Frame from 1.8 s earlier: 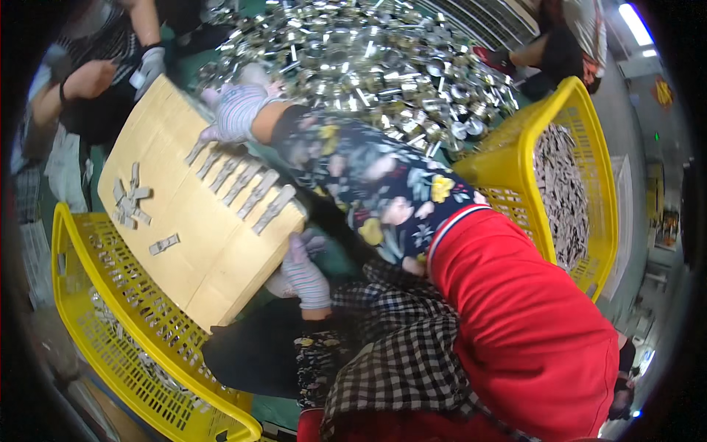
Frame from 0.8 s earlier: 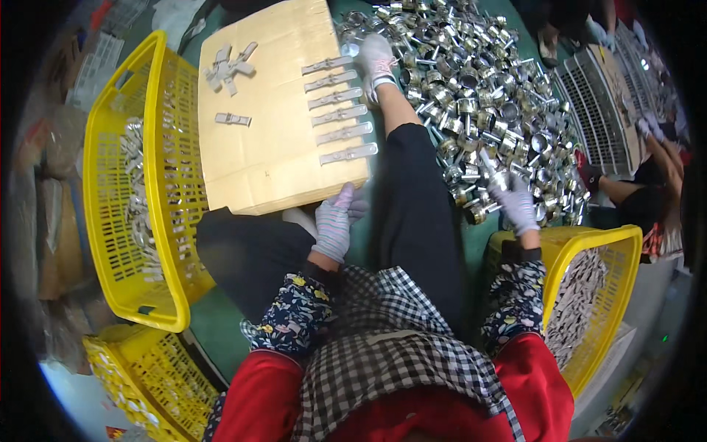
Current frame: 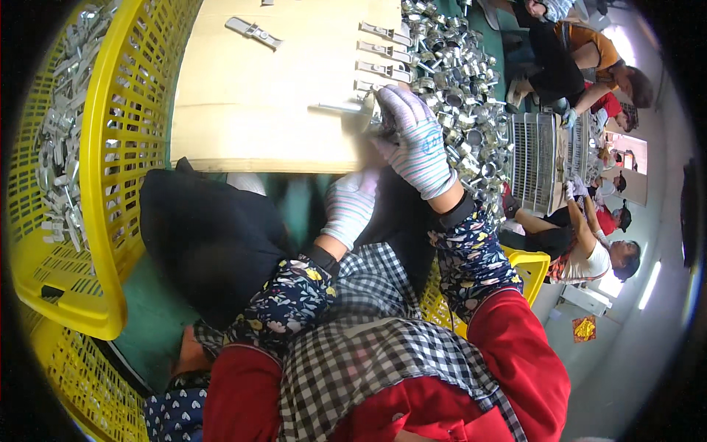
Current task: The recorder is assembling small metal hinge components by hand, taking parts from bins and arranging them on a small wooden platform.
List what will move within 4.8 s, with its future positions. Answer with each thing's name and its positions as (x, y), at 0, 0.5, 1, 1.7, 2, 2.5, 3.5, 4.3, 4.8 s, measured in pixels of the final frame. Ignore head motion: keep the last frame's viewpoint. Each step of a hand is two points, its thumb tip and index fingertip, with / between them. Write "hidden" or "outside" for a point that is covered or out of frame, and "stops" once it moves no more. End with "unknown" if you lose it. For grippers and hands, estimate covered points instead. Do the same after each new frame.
metal cup with stem: (370, 112) (370, 114) (371, 113) (367, 116) (365, 118) (374, 107) (377, 71) (376, 57) (387, 39)
left hand: (371, 174)/(368, 184) (375, 168)/(376, 185) (378, 167)/(378, 177) (425, 116)/(400, 129) (365, 155)/(347, 87) (384, 123)/(352, 103) (356, 61)/(358, 53) (330, 6)/outside (384, 26)/(350, 32)
right hand: (379, 135)/(383, 90) (378, 137)/(382, 93) (385, 143)/(384, 92) (372, 136)/(377, 102) (372, 142)/(374, 99) (382, 93)/(383, 96) (377, 92)/(393, 36) (387, 85)/(388, 30) (384, 71)/(391, 35)

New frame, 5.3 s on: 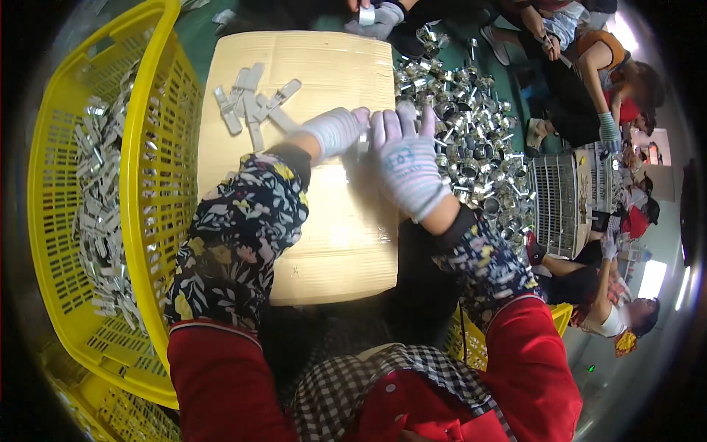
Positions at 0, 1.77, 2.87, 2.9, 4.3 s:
metal cup with stem: (367, 144) (355, 242) (357, 132) (356, 130) (360, 105)
left hand: (363, 122)/(360, 127) (353, 229)/(346, 220) (356, 112)/(341, 115) (357, 107)/(342, 111) (355, 76)/(346, 83)
right hand: (382, 145)/(382, 114) (367, 255)/(374, 228) (365, 148)/(376, 112) (369, 146)/(378, 109) (367, 116)/(377, 77)

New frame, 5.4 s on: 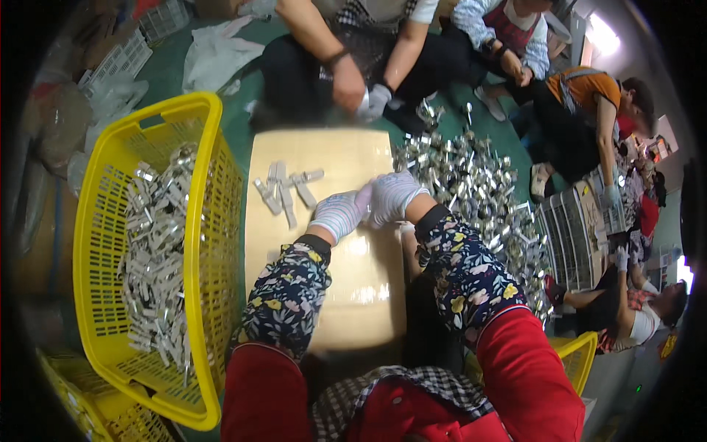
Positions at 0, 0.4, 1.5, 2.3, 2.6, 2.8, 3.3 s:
metal cup with stem: (369, 210) (380, 315) (366, 328) (439, 354) (453, 384) (444, 381) (440, 425)
left hand: (371, 189)/(360, 201) (376, 307)/(365, 302) (356, 352)/(353, 357) (412, 373)/(402, 354) (429, 421)/(435, 388) (428, 406)/(429, 365) (440, 435)/(426, 391)
right hand: (380, 225)/(382, 200) (380, 330)/(384, 297) (415, 349)/(404, 341) (448, 409)/(459, 330) (470, 415)/(447, 340) (441, 417)/(449, 357) outside/(517, 376)

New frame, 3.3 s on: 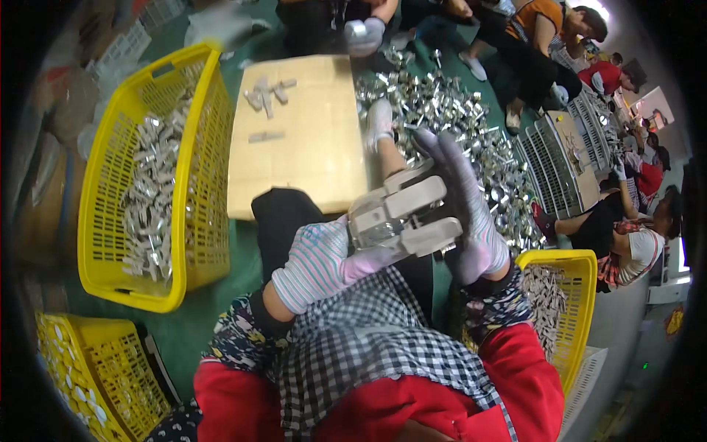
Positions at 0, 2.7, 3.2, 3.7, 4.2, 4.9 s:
metal cup with stem: (384, 221) (361, 184) (353, 183) (353, 181) (343, 179) (338, 181)
left hand: (396, 261)/(376, 215) (329, 199)/(362, 183) (324, 205)/(318, 178) (329, 196)/(335, 177) (300, 179)/(352, 197) (308, 205)/(331, 176)
right hand: (469, 278)/(442, 131) (363, 223)/(357, 162) (376, 201)/(357, 156) (380, 192)/(363, 161) (373, 190)/(356, 166) (372, 194)/(360, 168)

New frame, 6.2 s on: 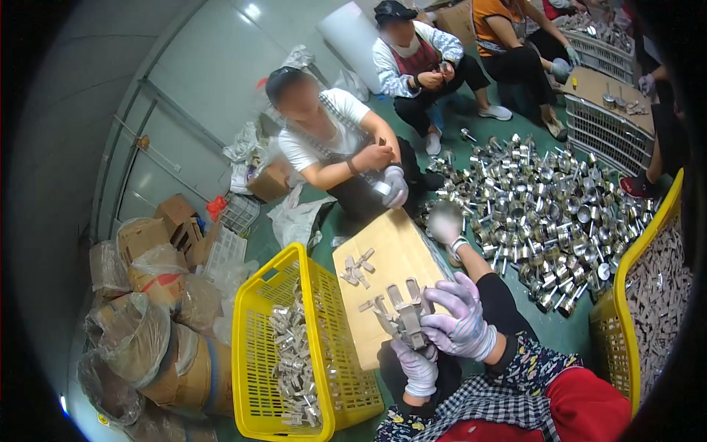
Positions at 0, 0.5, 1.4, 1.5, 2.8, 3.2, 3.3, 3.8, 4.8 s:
metal cup with stem: (409, 323) (417, 330) (432, 321) (435, 321) (290, 372) hidden hidden hidden hidden
left hand: (394, 344)/(410, 322) (418, 333)/(391, 322) (429, 342)/(444, 321) (421, 339)/(439, 318) (306, 379)/(310, 382) (368, 286)/(391, 287) (373, 269)/(390, 272) (375, 216)/(399, 229) (454, 319)/(463, 319)
right hand: (430, 333)/(430, 326) (442, 330)/(428, 303) (438, 341)/(425, 312) (429, 352)/(428, 305) (469, 358)/(473, 347) (497, 340)/(499, 328) (499, 342)/(500, 332) (509, 329)/(505, 330) (470, 317)/(471, 304)

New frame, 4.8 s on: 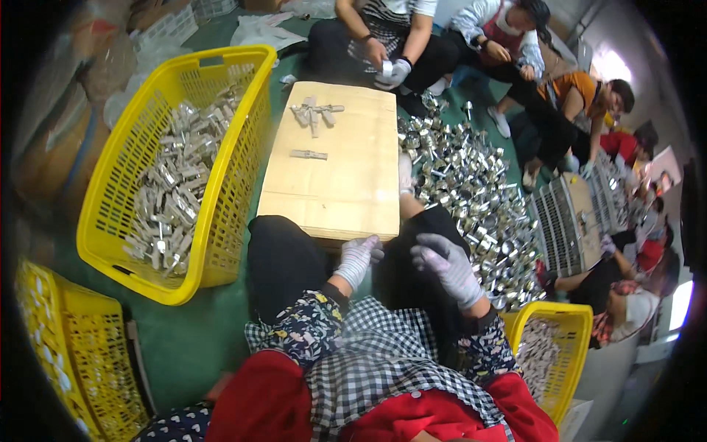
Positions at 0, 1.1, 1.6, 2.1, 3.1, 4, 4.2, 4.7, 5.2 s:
small pile of hinge clips: (315, 114) (307, 144) (308, 161) stops
handful of grey hinge clips: hidden hidden hidden hidden (496, 348) (514, 218) (386, 146) (322, 127) (317, 128)
left hand: (377, 236)/(381, 242) (398, 278)/(394, 275) (368, 233)/(373, 237) (351, 223)/(345, 229) (349, 231)/(347, 238) (378, 246)/(378, 253) (384, 253)/(381, 258) (390, 259)/(393, 260) (393, 260)/(393, 260)
right hand: (425, 249)/(421, 237) (301, 164)/(304, 143) (431, 252)/(436, 234) (468, 390)/(500, 381) (487, 347)/(500, 347) (511, 221)/(520, 196) (375, 152)/(378, 141) (314, 141)/(323, 140) (333, 139)/(342, 135)

